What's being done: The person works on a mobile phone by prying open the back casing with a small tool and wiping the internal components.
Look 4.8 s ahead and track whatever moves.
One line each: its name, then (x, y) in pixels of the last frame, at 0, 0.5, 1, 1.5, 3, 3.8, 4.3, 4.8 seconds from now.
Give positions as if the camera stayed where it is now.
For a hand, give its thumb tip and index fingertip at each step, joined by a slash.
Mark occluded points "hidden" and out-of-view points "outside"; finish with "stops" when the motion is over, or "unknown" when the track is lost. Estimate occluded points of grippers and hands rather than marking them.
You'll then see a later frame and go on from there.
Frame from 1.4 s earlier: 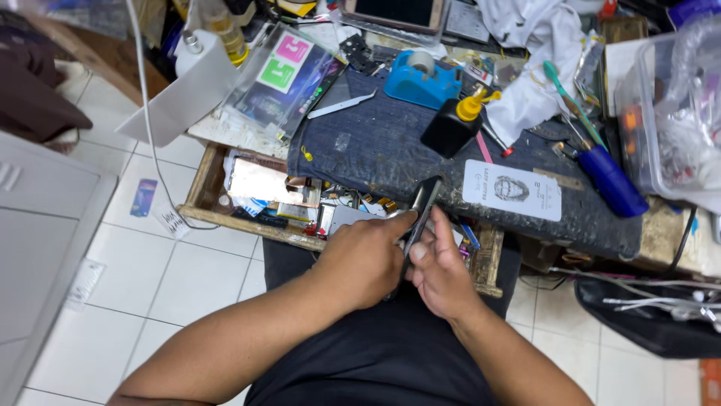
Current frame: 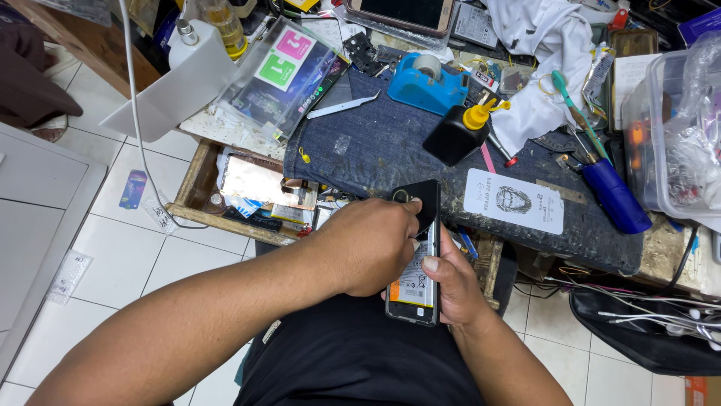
black smartphone with loose back cover: (415, 255) (415, 255) (420, 257) (422, 262) (422, 246) (425, 246) (431, 236) (418, 229)
left hand: (406, 248)/(401, 244) (402, 245)/(390, 255) (400, 243)/(378, 251) (395, 241)/(384, 246) (418, 219)/(426, 206) (420, 214)/(430, 206) (429, 217)/(433, 189) (396, 205)/(413, 196)
right hand: (427, 260)/(411, 212) (430, 260)/(404, 223) (436, 262)/(405, 225) (438, 265)/(407, 228) (416, 266)/(419, 208) (424, 267)/(422, 208) (414, 269)/(427, 203) (384, 272)/(459, 211)

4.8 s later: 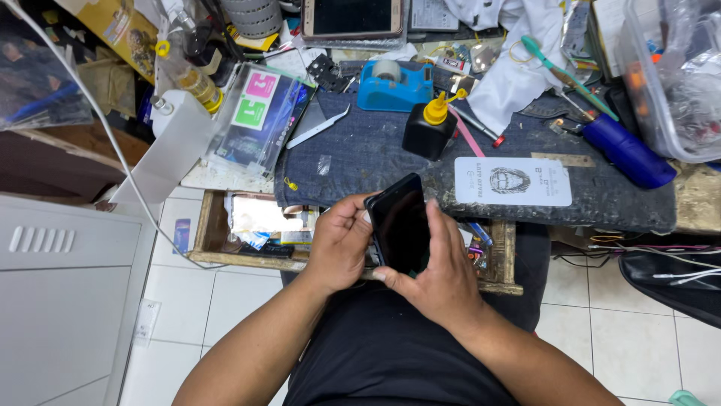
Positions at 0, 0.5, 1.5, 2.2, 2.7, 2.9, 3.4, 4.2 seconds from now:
black smartphone with loose back cover: (400, 228) (421, 223) (437, 225) (433, 222) (437, 227) (437, 226) (428, 215) (381, 190)
left hand: (372, 210)/(389, 197) (401, 239)/(412, 213) (425, 243)/(426, 221) (418, 231)/(416, 214) (425, 236)/(424, 219) (424, 230)/(422, 218) (420, 227)/(418, 207) (371, 191)/(367, 190)
right hand: (379, 276)/(435, 202) (390, 258)/(433, 188) (401, 269)/(422, 194) (396, 266)/(418, 197) (403, 245)/(426, 194) (402, 243)/(424, 194) (388, 258)/(411, 196) (358, 216)/(345, 219)

